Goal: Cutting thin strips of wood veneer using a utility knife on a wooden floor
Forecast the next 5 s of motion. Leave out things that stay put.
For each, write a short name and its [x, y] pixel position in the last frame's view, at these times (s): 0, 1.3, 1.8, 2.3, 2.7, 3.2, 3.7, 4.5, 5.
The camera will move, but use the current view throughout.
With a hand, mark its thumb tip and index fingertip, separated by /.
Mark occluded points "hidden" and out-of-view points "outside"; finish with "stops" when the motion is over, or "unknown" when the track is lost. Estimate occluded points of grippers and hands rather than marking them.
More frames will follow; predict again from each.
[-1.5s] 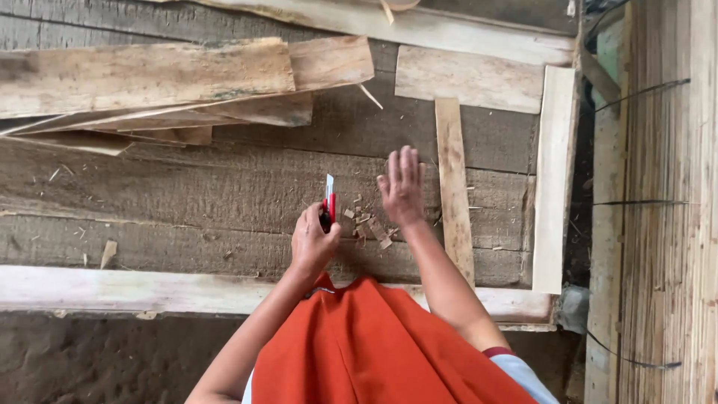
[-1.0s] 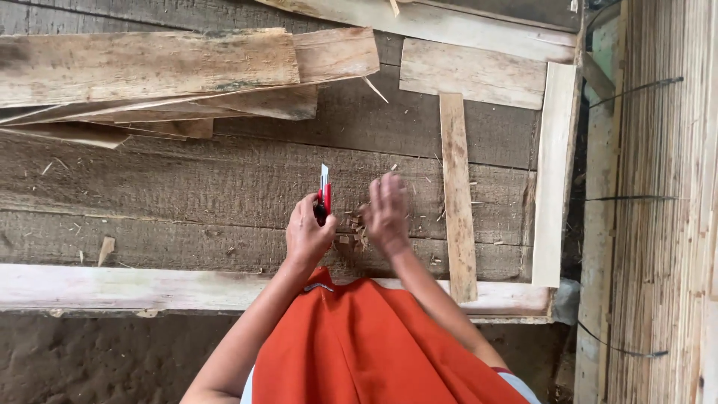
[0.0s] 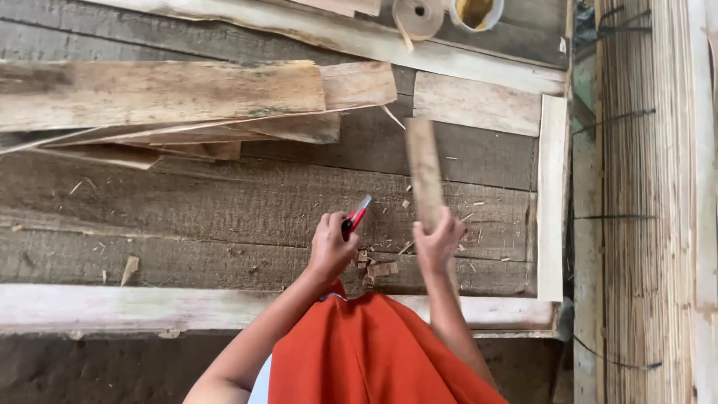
red utility knife: [356, 218] [315, 274] [315, 274] [315, 274] [296, 272] [302, 268] [350, 239] [401, 231] [440, 206]
narrow wooden guide strip: [429, 202] [343, 230] [343, 230] [343, 230] [343, 230] [343, 230] [342, 219] [379, 212] [439, 176]
long speckled veneer sheet: [157, 91] [125, 128] [134, 183] [152, 192] [176, 183] [200, 188] [196, 188] [170, 185] [252, 210]
left hand: [353, 236]/[346, 218] [214, 178]/[205, 163] [190, 195]/[191, 173] [206, 193]/[222, 188] [235, 195]/[247, 190] [263, 203]/[266, 199] [265, 203]/[264, 200] [231, 203]/[234, 202] [311, 216]/[334, 241]
right hand: [416, 223]/[443, 204] [314, 125]/[330, 106] [338, 150]/[336, 153] [349, 222]/[349, 211] [308, 270]/[291, 256] [290, 282]/[283, 277] [336, 250]/[354, 222] [392, 238]/[400, 230] [434, 214]/[436, 210]

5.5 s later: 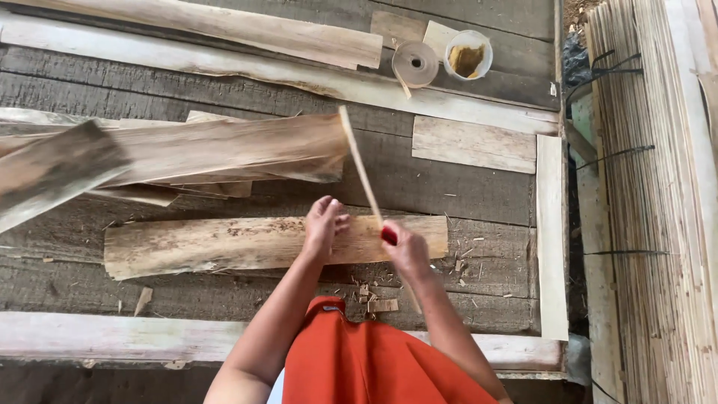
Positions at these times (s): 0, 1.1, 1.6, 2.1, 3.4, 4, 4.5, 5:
red utility knife: [389, 235] [395, 246] [379, 264] [376, 260] [400, 250] [463, 215] [412, 250] [381, 247]
long speckled veneer sheet: [275, 242] [278, 237] [287, 233] [291, 233] [272, 234] [265, 234] [272, 235] [271, 235]
left hand: [333, 202]/[327, 198] [366, 248]/[371, 216] [365, 240]/[376, 219] [363, 238]/[377, 216] [377, 249]/[377, 216] [380, 246]/[381, 217] [362, 251]/[374, 214] [358, 256]/[369, 212]
right hand: [380, 242]/[380, 226] [385, 247]/[394, 235] [369, 274]/[397, 238] [373, 271]/[396, 232] [397, 254]/[405, 238] [491, 224]/[486, 220] [406, 262]/[409, 251] [371, 269]/[396, 256]

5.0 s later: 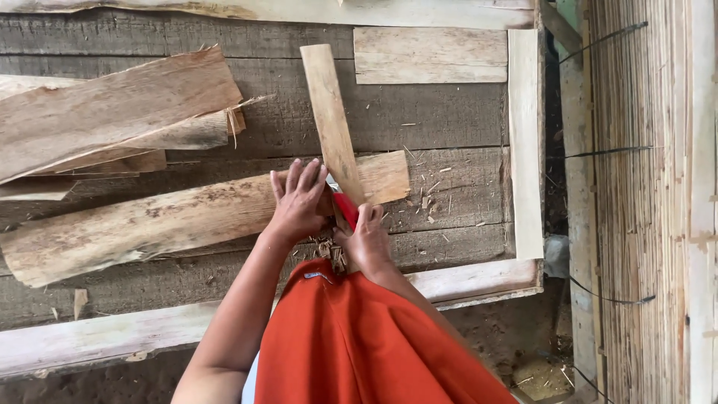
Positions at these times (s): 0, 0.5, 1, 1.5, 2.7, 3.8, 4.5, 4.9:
red utility knife: [344, 204] [357, 207] [385, 208] [412, 190] [371, 188] hidden hidden hidden
long speckled veneer sheet: [208, 214] [192, 218] [196, 211] [194, 216] [200, 216] [197, 214] [192, 215] [183, 214]
left hand: [316, 221]/[321, 170] [333, 207]/[336, 169] [351, 203]/[346, 169] [355, 213]/[339, 167] [355, 214]/[345, 167] [357, 209]/[345, 166] stops
right hand: [334, 232]/[360, 214] [347, 231]/[372, 203] [370, 214]/[385, 207] [409, 184]/[405, 188] [368, 199]/[377, 167] [368, 236]/[372, 202] [369, 250]/[374, 219] [364, 200]/[368, 166]

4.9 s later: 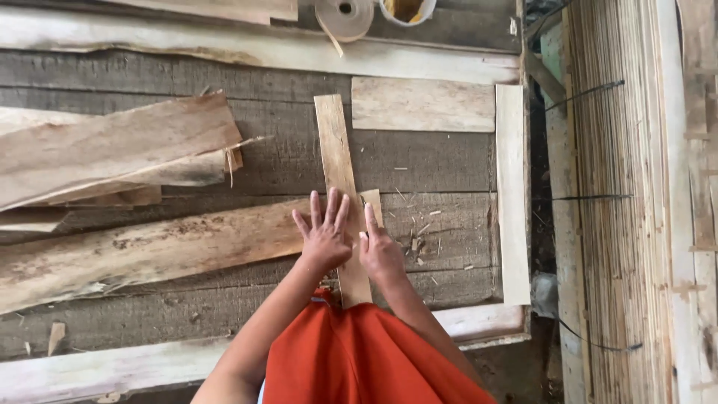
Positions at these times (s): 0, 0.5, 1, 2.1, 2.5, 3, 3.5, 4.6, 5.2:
right hand: [363, 236]/[368, 203] [360, 236]/[363, 202] [365, 271]/[366, 238] [363, 249]/[365, 217] [369, 254]/[373, 221] [359, 237]/[360, 205] [369, 255]/[371, 223] [371, 263]/[373, 230] [362, 233]/[366, 200]

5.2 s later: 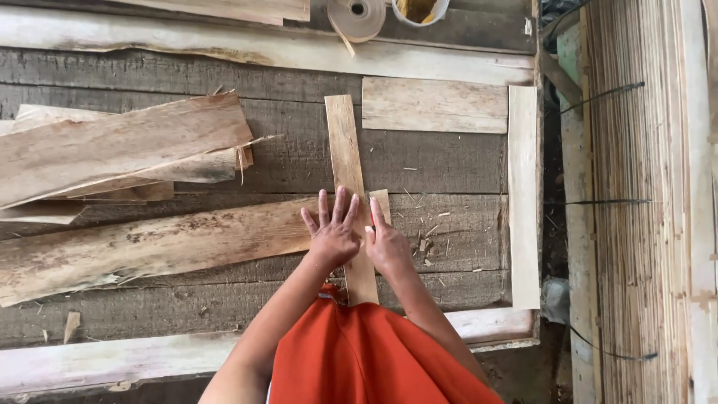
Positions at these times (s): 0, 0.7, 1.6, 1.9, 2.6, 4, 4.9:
red utility knife: hidden hidden hidden hidden [391, 204] [375, 207] hidden
right hand: [367, 230]/[372, 196] [370, 253]/[370, 222] [368, 240]/[370, 208] [371, 262]/[370, 229] [381, 212]/[389, 203] [369, 228]/[382, 198] [373, 252]/[380, 224]

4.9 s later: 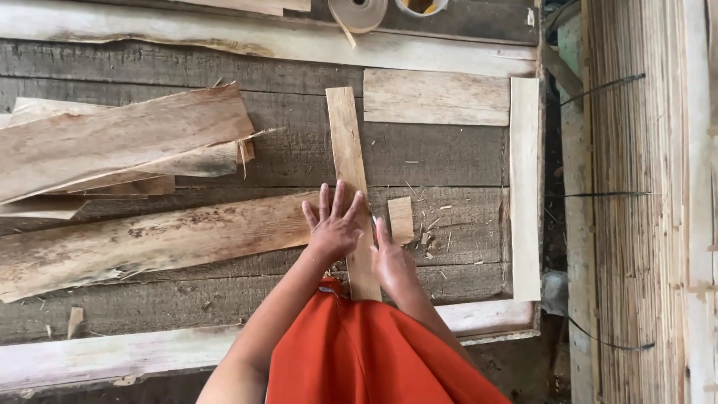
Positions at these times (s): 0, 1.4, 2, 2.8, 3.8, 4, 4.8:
red utility knife: hidden [344, 201] [405, 201] [384, 223] [401, 220] [425, 221] [445, 217]
narrow wooden guide strip: [353, 194] [388, 240] [388, 240] [388, 240] [396, 209] [428, 205] [457, 167]
long speckled veneer sheet: [183, 238] [188, 235] [330, 109] [341, 200] [278, 225] [281, 222] [318, 215]
left hand: [360, 232]/[358, 195] [327, 243]/[325, 241] [338, 241]/[339, 204] [323, 188]/[318, 200] [299, 188]/[285, 196] [299, 188]/[286, 196] [372, 217]/[372, 188]
right hand: [373, 250]/[380, 222] [351, 218]/[339, 197] [385, 211]/[389, 184] [364, 218]/[376, 207] [384, 234]/[414, 217] [410, 228]/[440, 217] [419, 218]/[453, 208]

